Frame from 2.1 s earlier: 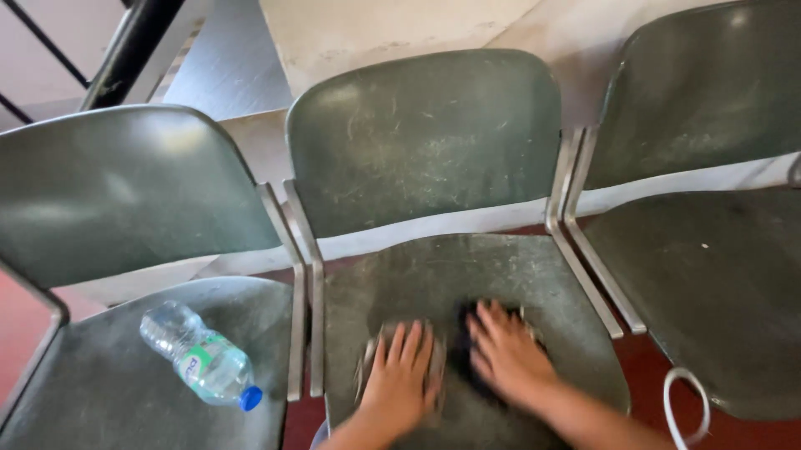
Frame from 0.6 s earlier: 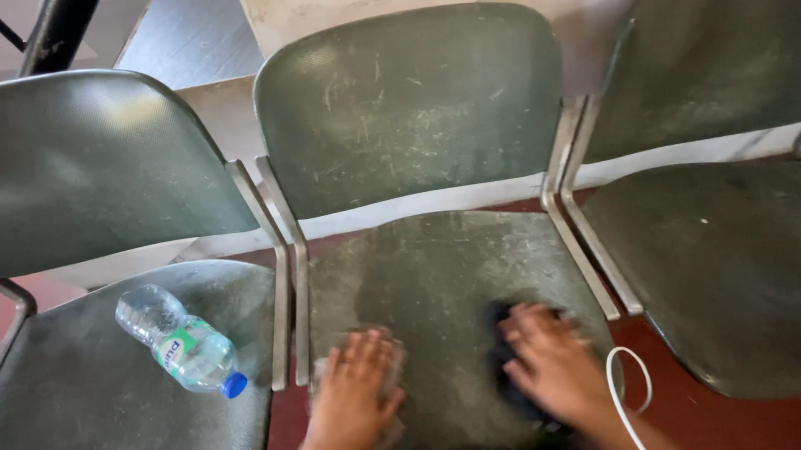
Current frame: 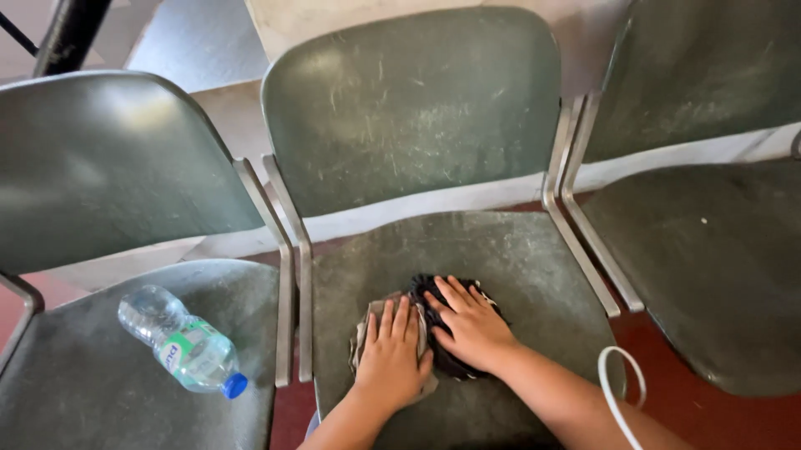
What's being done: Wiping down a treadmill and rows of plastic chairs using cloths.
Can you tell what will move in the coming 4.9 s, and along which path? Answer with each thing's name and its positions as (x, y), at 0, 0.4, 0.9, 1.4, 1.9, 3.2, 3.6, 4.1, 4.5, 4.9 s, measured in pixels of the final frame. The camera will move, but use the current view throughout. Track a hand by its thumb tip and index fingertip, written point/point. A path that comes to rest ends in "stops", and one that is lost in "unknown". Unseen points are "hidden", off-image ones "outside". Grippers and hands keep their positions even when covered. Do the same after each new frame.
gray-beige cloth: (393, 345) (354, 293) (369, 265) (382, 258) (408, 264) (404, 258) (416, 260) (422, 262) (408, 253) (412, 257)
black cloth: (458, 325) (527, 255) (501, 240) (493, 240) (461, 250) (442, 342) (535, 269) (466, 362) (475, 319) (422, 371)
left hand: (428, 356)/(413, 308) (395, 287)/(365, 259) (403, 253)/(373, 231) (416, 248)/(394, 225) (435, 256)/(417, 233) (429, 250)/(417, 223) (444, 258)/(434, 232) (452, 257)/(439, 227) (436, 250)/(423, 222) (439, 252)/(424, 222)
right hand: (438, 329)/(431, 292) (501, 262)/(517, 234) (474, 241)/(492, 216) (465, 238)/(473, 218) (448, 252)/(447, 231) (422, 356)/(417, 309) (515, 272)/(525, 242) (468, 385)/(430, 349) (469, 327)/(442, 290) (397, 408)/(383, 352)

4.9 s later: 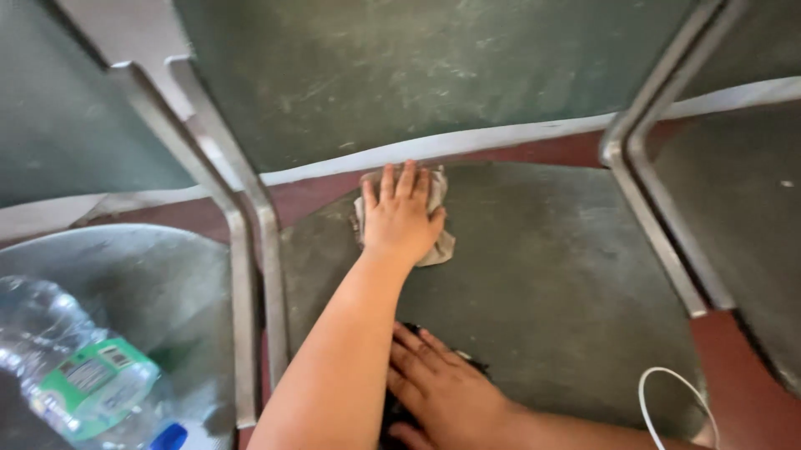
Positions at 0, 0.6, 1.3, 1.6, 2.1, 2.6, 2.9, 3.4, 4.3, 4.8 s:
gray-beige cloth: (404, 216) (396, 206) (424, 227) (410, 221) (395, 208) (402, 214) (398, 214) (395, 222) (414, 226) (406, 230)
black cloth: (428, 381) (508, 188) (504, 199) (487, 201) (485, 205) (484, 208) (500, 199) (491, 213) (497, 213) (489, 218)
left hand: (440, 212)/(420, 170) (438, 203)/(413, 165) (449, 224)/(447, 189) (437, 212)/(417, 176) (423, 213)/(406, 172) (434, 214)/(407, 172) (436, 213)/(408, 172) (433, 214)/(403, 173) (455, 232)/(423, 187) (436, 233)/(416, 187)
right hand: (397, 430)/(375, 358) (480, 194)/(498, 153) (486, 205)/(473, 165) (472, 211)/(465, 167) (472, 215)/(464, 172) (464, 216)/(467, 170) (472, 209)/(476, 164) (466, 220)/(469, 171) (482, 223)/(475, 180) (482, 236)/(459, 193)

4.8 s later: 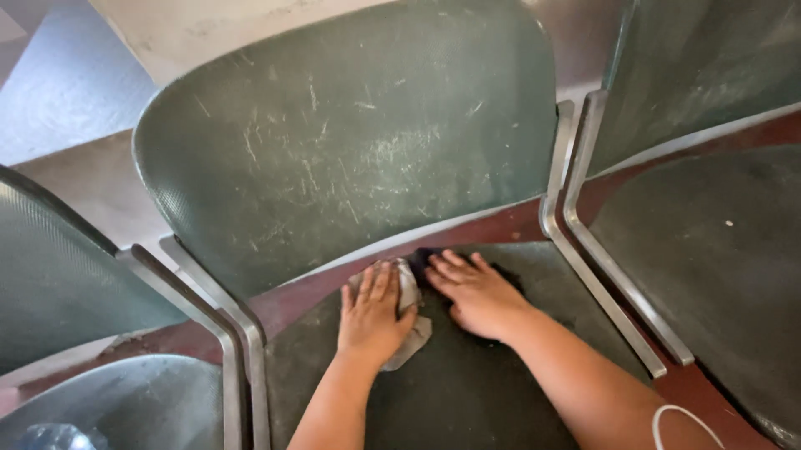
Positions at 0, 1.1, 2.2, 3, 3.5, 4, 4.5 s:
gray-beige cloth: (388, 312) (384, 308) (399, 381) outside (343, 422) (407, 362) (338, 378)
black cloth: (463, 290) (456, 288) (485, 370) outside (561, 361) (472, 329) (544, 280)
left hand: (415, 311)/(393, 271) (413, 304)/(397, 265) (444, 391)/(415, 341) outside/(444, 424) (385, 435)/(365, 380) (442, 368)/(425, 317) (373, 374)/(348, 331)
right hand: (460, 308)/(432, 271) (436, 300)/(427, 258) (454, 382)/(451, 332) outside/(465, 416) (532, 376)/(533, 322) (448, 342)/(442, 296) (509, 289)/(518, 249)

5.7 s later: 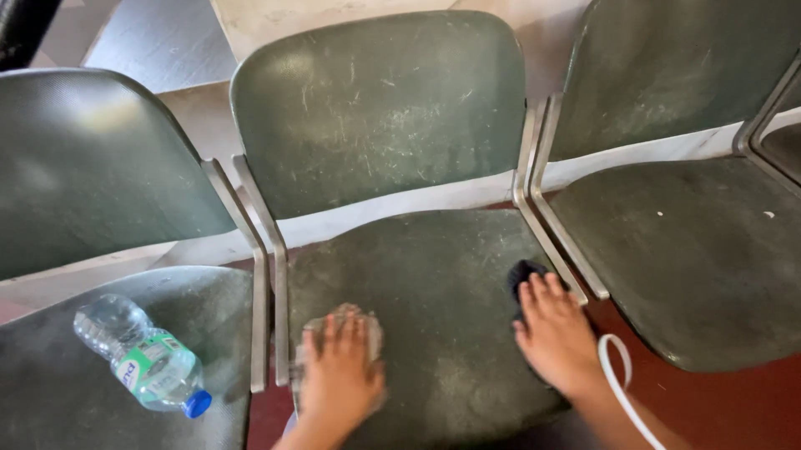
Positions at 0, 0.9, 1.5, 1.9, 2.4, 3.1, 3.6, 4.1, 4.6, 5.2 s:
gray-beige cloth: (339, 356) (400, 310) (334, 274) (346, 270) (359, 269) (362, 291) (392, 347) (371, 400) (376, 301) (370, 257)
black cloth: (542, 315) (453, 285) (511, 237) (483, 242) (442, 251) (424, 284) (465, 329) (481, 412) (453, 323) (430, 253)
left hand: (380, 369)/(364, 323) (428, 313)/(420, 272) (367, 271)/(347, 241) (374, 269)/(359, 238) (379, 261)/(367, 235) (388, 293)/(375, 264) (411, 368)/(398, 320) (401, 433)/(396, 371) (403, 302)/(399, 267) (397, 245)/(383, 224)
right hand: (514, 325)/(521, 291) (436, 289)/(430, 257) (483, 246)/(493, 217) (456, 245)/(461, 222) (423, 249)/(422, 228) (407, 288)/(405, 262) (446, 343)/(443, 305) (482, 438)/(450, 400) (428, 335)/(414, 301) (408, 255)/(402, 229)

